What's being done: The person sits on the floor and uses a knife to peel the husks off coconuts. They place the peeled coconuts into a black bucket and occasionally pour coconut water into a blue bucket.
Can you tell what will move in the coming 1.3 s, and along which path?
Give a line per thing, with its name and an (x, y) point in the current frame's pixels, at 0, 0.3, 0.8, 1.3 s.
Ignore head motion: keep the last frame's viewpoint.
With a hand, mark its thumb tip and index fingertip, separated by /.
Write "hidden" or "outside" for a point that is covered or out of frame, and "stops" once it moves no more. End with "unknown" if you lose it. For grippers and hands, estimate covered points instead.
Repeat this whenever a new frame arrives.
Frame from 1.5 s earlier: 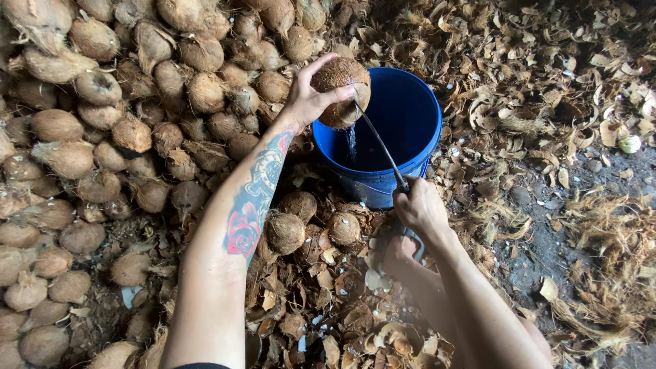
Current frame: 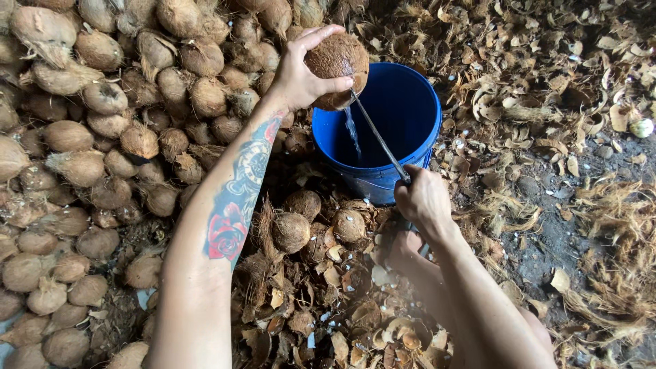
brown husked coconut: (337, 69) (342, 54) (332, 63) (327, 69)
long knife with dark handle: (381, 140) (376, 141) (368, 142) (366, 143)
right hand: (410, 193)/(404, 177) (399, 198)/(396, 177) (398, 195)/(386, 186) (384, 198)/(379, 189)

